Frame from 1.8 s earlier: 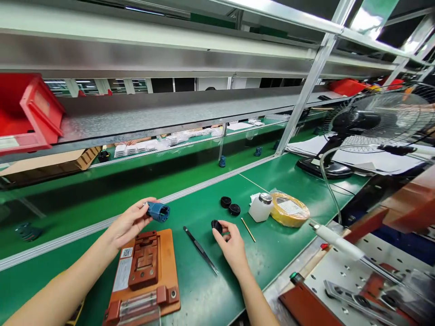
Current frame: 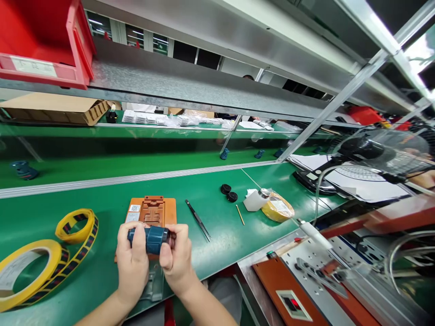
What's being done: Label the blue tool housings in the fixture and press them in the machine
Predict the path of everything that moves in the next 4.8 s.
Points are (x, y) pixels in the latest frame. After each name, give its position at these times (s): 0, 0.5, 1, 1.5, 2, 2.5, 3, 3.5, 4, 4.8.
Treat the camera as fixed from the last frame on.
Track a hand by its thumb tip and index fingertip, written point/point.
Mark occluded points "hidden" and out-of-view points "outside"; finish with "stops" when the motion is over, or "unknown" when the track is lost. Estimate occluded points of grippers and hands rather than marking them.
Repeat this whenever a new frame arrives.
blue tool housing: (152, 240) (152, 211) stops
black tweezers: (198, 219) (198, 219) (198, 219) (195, 214) (205, 205) (162, 204) (116, 209) (165, 189) (173, 189) (172, 189)
yellow label roll: (37, 267) (37, 267) (37, 267) (37, 267) (41, 262) (41, 270) (34, 274) (33, 260) (56, 245) (56, 245)
clear hinged fixture lid: (153, 283) (153, 283) (152, 250) (150, 223) stops
left hand: (139, 224)/(142, 227) (127, 231)/(122, 218) unknown
right hand: (162, 246)/(165, 230) (145, 234)/(148, 199) (160, 216)/(162, 197) (198, 220)/(201, 219) (203, 204)/(200, 202) (152, 205)/(148, 208) (100, 216)/(109, 214) (149, 196)/(155, 197) (162, 195)/(166, 197) (161, 195)/(165, 197)

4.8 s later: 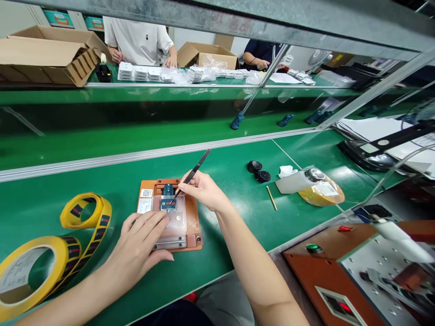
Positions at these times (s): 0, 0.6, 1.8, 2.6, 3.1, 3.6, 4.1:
blue tool housing: (168, 197) (168, 197) (168, 197) (186, 201) (188, 207) (177, 214) (197, 209)
black tweezers: (191, 175) (227, 172) (237, 206) stops
clear hinged fixture lid: (171, 220) (168, 221) (169, 277) (168, 301) stops
left hand: (168, 248)/(169, 220) (171, 228)/(166, 194) (162, 300)/(176, 292) (187, 191)/(189, 179) (193, 198)/(196, 186) (189, 194)/(184, 204) (202, 197)/(198, 184)
right hand: (177, 185)/(181, 184) (210, 177)/(212, 175) (174, 207)/(164, 204) (188, 228)/(192, 207) (203, 210)/(197, 218) (188, 224)/(179, 228) (193, 236)/(204, 203)

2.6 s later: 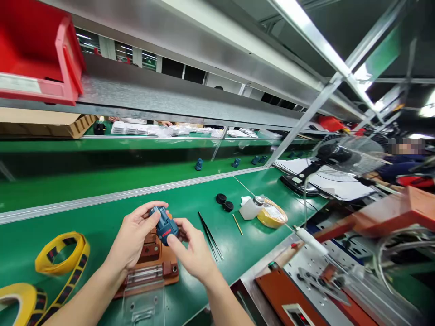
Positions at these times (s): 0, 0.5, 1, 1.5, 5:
blue tool housing: (164, 225) (165, 230) (156, 240) (172, 233) (256, 324)
left hand: (162, 210)/(165, 205) (166, 215)/(169, 209) (166, 217)/(161, 227) (173, 216)/(172, 210) outside
right hand: (163, 240)/(167, 227) (173, 225)/(171, 236) (164, 239)/(158, 249) (168, 252)/(176, 224) unknown

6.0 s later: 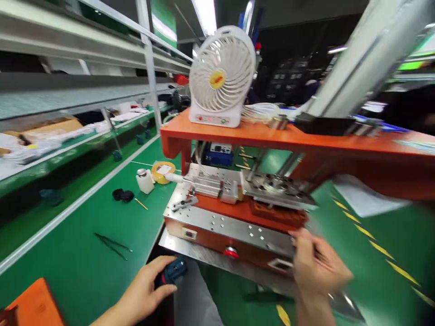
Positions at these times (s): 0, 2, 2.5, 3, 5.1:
blue tool housing: hidden hidden hidden (316, 204) outside

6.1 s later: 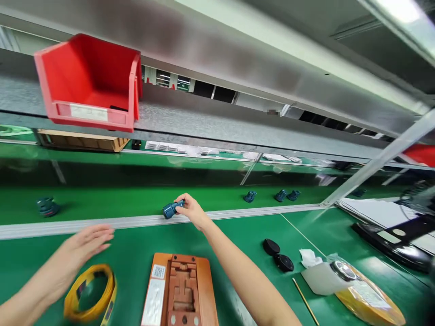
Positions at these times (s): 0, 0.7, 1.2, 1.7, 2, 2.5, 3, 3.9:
black tweezers: (259, 303) (259, 303) (259, 303) (259, 303) (258, 297) (280, 298) (284, 312) (183, 277)
yellow label roll: (90, 297) (90, 297) (90, 297) (90, 297) (90, 297) (90, 297) outside outside
clear hinged fixture lid: hidden outside outside outside (187, 322) (182, 325) stops
blue tool housing: (173, 209) (183, 278) (184, 285) stops
left hand: (115, 233)/(119, 230) outside/(150, 309) outside outside/(164, 292) (176, 314)/(179, 298) outside (100, 277)/(109, 258) (100, 310)/(91, 308)
right hand: (176, 207)/(176, 201) (182, 310)/(180, 256) (205, 306)/(200, 265) (202, 309)/(194, 281) (256, 303)/(263, 295) (280, 304)/(274, 297) (279, 309)/(268, 301) (166, 292)/(167, 276)

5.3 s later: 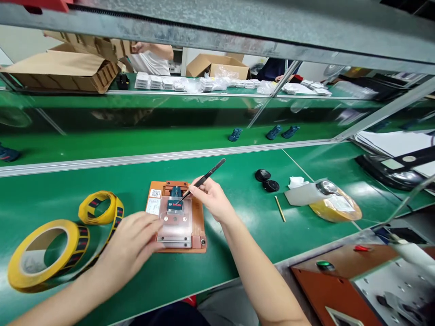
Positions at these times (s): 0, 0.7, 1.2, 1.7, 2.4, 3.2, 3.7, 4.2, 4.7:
black tweezers: (203, 179) (202, 179) (203, 180) (202, 181) (233, 177) (236, 210) stops
clear hinged fixture lid: (175, 220) (175, 220) (175, 220) (175, 220) (176, 220) (174, 275) (174, 272) (171, 281) (171, 281)
blue tool housing: (175, 199) (175, 199) (175, 199) (175, 199) (175, 199) (175, 199) (173, 200) (177, 204) (201, 208)
left hand: (157, 238)/(162, 221) (169, 242)/(177, 226) (168, 242)/(177, 226) (172, 240)/(180, 221) (178, 235)/(178, 202) (165, 293)/(182, 287) (165, 294)/(178, 288) (179, 190)/(181, 176) (200, 195)/(199, 179)
right hand: (189, 186)/(192, 186) (189, 185)/(192, 185) (190, 185)/(193, 185) (190, 186)/(193, 185) (215, 179)/(217, 180) (185, 213)/(175, 206) (180, 200)/(174, 193) (173, 222)/(183, 199) (207, 203)/(202, 206)

